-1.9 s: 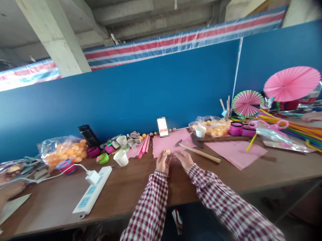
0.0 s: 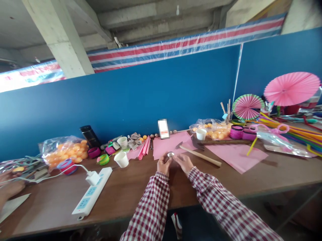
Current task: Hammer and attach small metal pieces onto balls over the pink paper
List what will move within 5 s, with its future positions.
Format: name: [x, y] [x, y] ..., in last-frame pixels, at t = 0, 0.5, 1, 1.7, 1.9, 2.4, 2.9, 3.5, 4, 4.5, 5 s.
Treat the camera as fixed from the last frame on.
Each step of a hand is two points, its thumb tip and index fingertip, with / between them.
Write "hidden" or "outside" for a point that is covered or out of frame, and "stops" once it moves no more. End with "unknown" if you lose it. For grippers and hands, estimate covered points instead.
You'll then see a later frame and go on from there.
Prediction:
left hand: [172, 158]/[168, 151] [172, 158]/[168, 152] [172, 158]/[168, 152] [172, 158]/[168, 152] [172, 159]/[168, 152] [172, 159]/[169, 153] [171, 157]/[169, 152] [166, 154]/[168, 154] [168, 156]/[168, 155] [169, 156]/[169, 154] [164, 154]/[165, 152]
right hand: [174, 157]/[173, 158] [174, 157]/[173, 158] [174, 157]/[173, 159] [174, 157]/[174, 158] [174, 157]/[173, 154] [175, 157]/[172, 154] [175, 156]/[174, 153] [173, 158]/[173, 153] [171, 161]/[171, 154] [172, 160]/[171, 153] [189, 155]/[188, 148]

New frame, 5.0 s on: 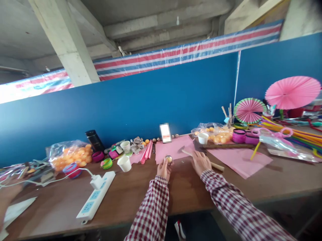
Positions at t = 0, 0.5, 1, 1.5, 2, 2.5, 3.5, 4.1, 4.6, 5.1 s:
hammer with wooden handle: [201, 159] [199, 159] [190, 158] [191, 157] [190, 158] stops
right hand: [192, 160]/[190, 153] [195, 157]/[195, 156] [189, 159]/[185, 151] stops

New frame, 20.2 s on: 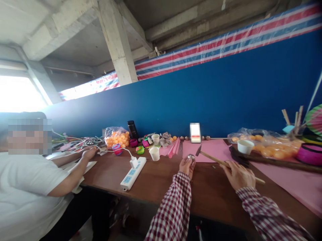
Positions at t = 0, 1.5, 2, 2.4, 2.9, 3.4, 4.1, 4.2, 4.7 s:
right hand: [223, 165]/[226, 164] [222, 165]/[220, 158] [222, 165]/[221, 157] [223, 164]/[222, 157] [221, 165]/[220, 158] stops

